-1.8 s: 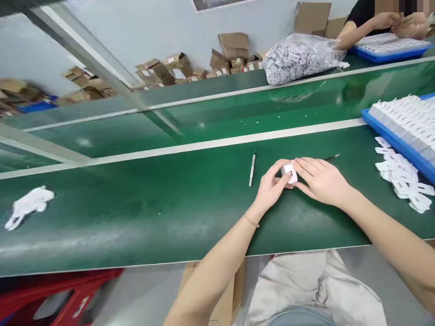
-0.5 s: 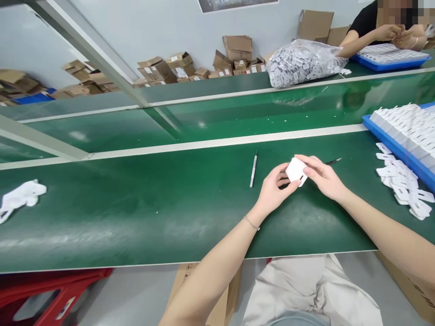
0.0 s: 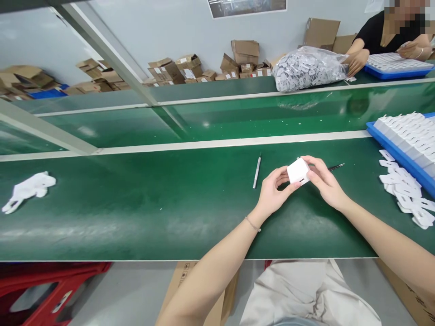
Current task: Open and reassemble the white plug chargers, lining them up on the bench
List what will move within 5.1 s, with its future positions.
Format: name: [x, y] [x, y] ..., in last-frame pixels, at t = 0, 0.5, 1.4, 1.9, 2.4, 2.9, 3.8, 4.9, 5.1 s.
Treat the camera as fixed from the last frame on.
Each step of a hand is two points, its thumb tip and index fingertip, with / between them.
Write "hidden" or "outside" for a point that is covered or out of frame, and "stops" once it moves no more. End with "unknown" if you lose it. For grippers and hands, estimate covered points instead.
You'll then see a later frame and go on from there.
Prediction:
white plug charger: [298, 171] [302, 178] [375, 104] [432, 118] hidden hidden hidden hidden hidden
left hand: [302, 183]/[294, 168] [304, 188]/[299, 175] [287, 173]/[300, 176] unknown
right hand: [308, 171]/[300, 158] [303, 180]/[295, 179] [385, 107]/[370, 87] outside/[424, 118] [412, 116]/[395, 110] [385, 157]/[376, 157] [293, 188]/[291, 170] stops

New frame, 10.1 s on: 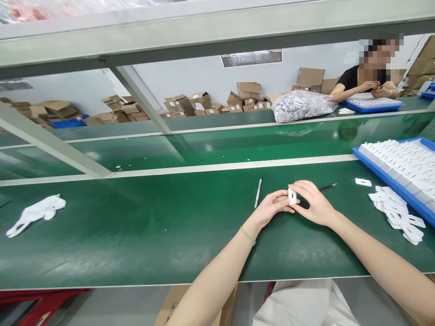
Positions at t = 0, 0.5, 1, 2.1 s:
white plug charger: [292, 197] [293, 196] [292, 198] [296, 187]
left hand: [294, 201]/[297, 195] [293, 201]/[297, 195] [293, 201]/[297, 194] [289, 193]/[290, 189]
right hand: [293, 205]/[288, 190] [293, 205]/[288, 190] [293, 204]/[288, 189] [296, 196]/[292, 181]

